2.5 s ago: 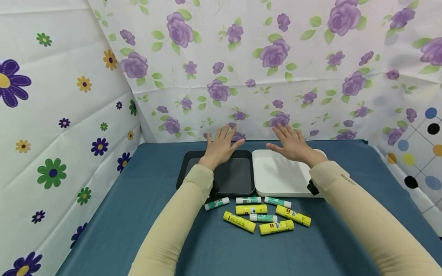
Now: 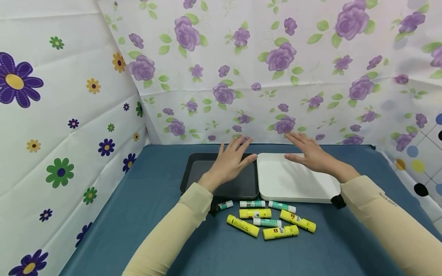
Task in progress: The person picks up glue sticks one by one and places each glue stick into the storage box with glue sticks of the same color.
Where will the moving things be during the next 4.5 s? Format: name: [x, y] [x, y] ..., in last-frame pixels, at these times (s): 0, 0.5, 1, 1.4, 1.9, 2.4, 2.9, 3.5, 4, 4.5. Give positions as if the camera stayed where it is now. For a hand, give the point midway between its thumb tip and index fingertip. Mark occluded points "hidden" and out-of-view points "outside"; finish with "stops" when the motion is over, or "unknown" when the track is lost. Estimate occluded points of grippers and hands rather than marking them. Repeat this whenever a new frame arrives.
right hand: [282, 145] [285, 147] [294, 150] [301, 154] [311, 157] [317, 160] [325, 161] [331, 162] [332, 165] [330, 169]

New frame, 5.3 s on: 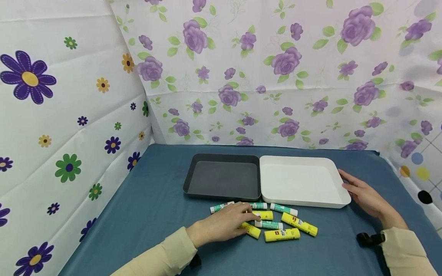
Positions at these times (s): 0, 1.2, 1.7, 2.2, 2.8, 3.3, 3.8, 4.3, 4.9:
yellow glue stick: [249, 228] [250, 229] [250, 229] [250, 229] [251, 228] [251, 217] [251, 205] [245, 189] [232, 172]

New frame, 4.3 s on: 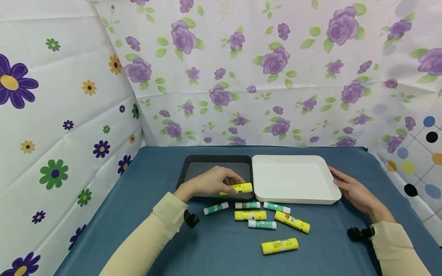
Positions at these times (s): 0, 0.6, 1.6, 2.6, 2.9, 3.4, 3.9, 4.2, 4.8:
yellow glue stick: [236, 189] [223, 172] [215, 164] [213, 164] [214, 165] stops
left hand: [238, 187] [225, 171] [217, 163] stops

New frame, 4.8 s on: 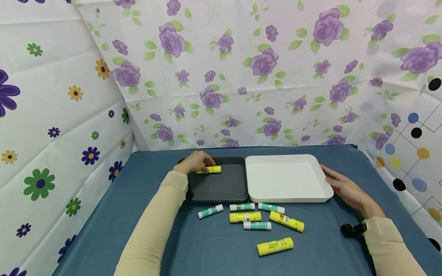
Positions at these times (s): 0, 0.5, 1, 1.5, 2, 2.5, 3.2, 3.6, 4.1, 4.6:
left hand: [210, 167] [210, 168] [212, 169] [213, 170] [213, 167] [214, 165] [212, 177] [209, 186] [207, 196] [206, 202]

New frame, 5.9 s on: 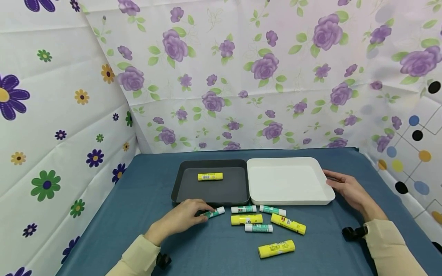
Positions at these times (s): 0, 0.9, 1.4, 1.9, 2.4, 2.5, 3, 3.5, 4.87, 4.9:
green and white glue stick: [213, 213] [213, 213] [213, 213] [213, 213] [213, 213] [213, 213] [219, 208] [227, 197] [263, 168] [263, 168]
left hand: [210, 213] [211, 213] [211, 214] [211, 213] [212, 213] [212, 212] [217, 207] [224, 196] [258, 168] [258, 168]

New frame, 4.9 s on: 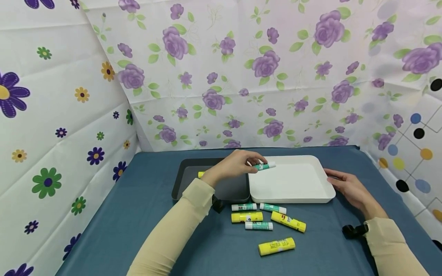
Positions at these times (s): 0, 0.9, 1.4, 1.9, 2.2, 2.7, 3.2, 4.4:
green and white glue stick: [264, 166] [274, 159] [278, 161] [275, 161] [275, 163] [276, 165] [275, 168] [275, 164]
left hand: [259, 166] [269, 159] [272, 161] [270, 161] [270, 163] [272, 164] [269, 166] [271, 162]

